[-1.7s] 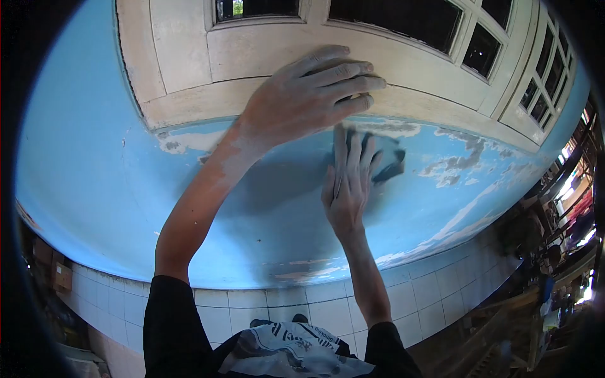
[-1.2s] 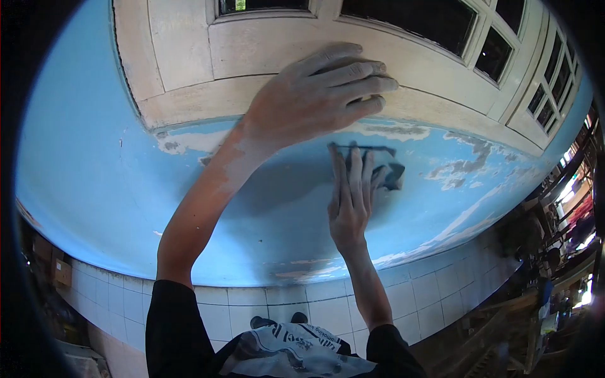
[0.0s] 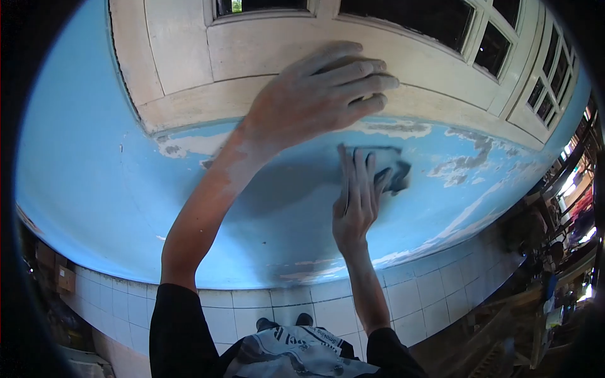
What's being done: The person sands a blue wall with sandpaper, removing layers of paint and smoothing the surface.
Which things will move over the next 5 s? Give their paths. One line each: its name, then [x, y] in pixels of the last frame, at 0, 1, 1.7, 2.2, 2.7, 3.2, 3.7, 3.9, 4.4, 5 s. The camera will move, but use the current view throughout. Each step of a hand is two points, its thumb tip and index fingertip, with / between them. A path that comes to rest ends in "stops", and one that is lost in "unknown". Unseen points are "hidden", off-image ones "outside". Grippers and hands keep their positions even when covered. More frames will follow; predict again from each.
folded gray sandpaper: [380, 169] [379, 163] [355, 179] [353, 171] [317, 165] [360, 172] [294, 174] [362, 167] [413, 174] [410, 178]
left hand: [355, 103]/[366, 95] [224, 153]/[220, 119] [222, 159]/[223, 126] [209, 175]/[198, 139] [213, 178]/[208, 146] unknown
right hand: [348, 184]/[351, 154] [348, 181]/[338, 149] [317, 192]/[316, 164] [309, 171]/[330, 146] [291, 182]/[303, 158] [305, 175]/[334, 155] [273, 192]/[286, 163] [309, 174]/[340, 153] [377, 188]/[391, 163] [381, 191]/[394, 159]

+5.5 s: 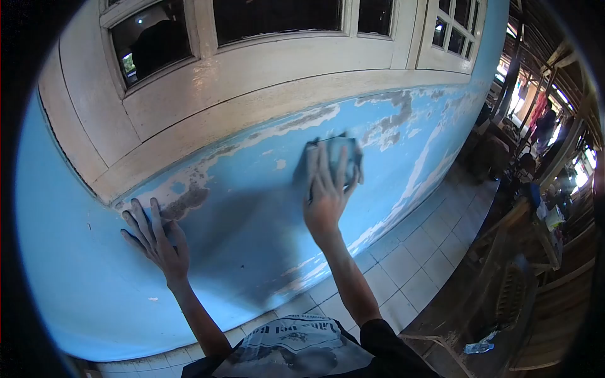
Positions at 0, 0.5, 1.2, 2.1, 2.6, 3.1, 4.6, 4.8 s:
folded gray sandpaper: [335, 162] [328, 163] [328, 161] [353, 152] [333, 143] [333, 159] [325, 176] [315, 165]
right hand: [316, 176]/[312, 149] [320, 172]/[318, 145] [311, 177]/[310, 152] [329, 171]/[331, 150] [298, 165]/[308, 133] [308, 180]/[308, 155] [300, 183]/[295, 162] [287, 177]/[284, 155]

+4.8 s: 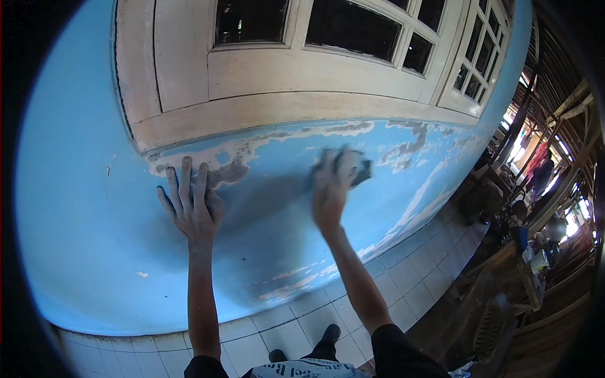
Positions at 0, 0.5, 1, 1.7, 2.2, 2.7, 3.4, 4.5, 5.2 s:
folded gray sandpaper: [346, 169] [284, 186] [320, 177] [396, 158] [389, 156] [396, 152] [364, 155] [357, 160] [357, 165]
left hand: [204, 189]/[202, 163] [206, 191]/[203, 164] [207, 188]/[200, 161] [210, 191]/[196, 162] [244, 190]/[228, 164] [288, 174]/[275, 147] [285, 173]/[274, 148] [282, 176]/[274, 150] [252, 179]/[237, 150]
right hand: [318, 175]/[320, 155] [269, 213]/[258, 190] [317, 188]/[307, 170] [381, 166]/[388, 151] [372, 172]/[375, 155] [383, 166]/[377, 157] [357, 173]/[349, 160] [345, 178]/[339, 157] [345, 181]/[341, 159]

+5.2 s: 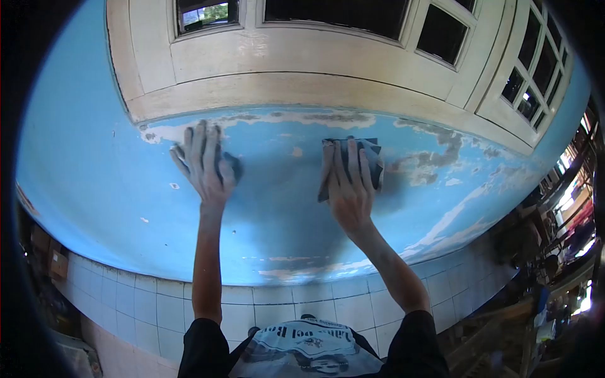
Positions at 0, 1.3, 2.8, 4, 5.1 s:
folded gray sandpaper: [353, 165] [353, 166] [336, 167] [357, 161] [356, 155]
left hand: [222, 157]/[212, 129] [206, 158]/[202, 131] unknown
right hand: [335, 180]/[333, 154] [328, 177]/[328, 152] [306, 176]/[305, 156] [330, 170]/[329, 148] [328, 166]/[316, 150]

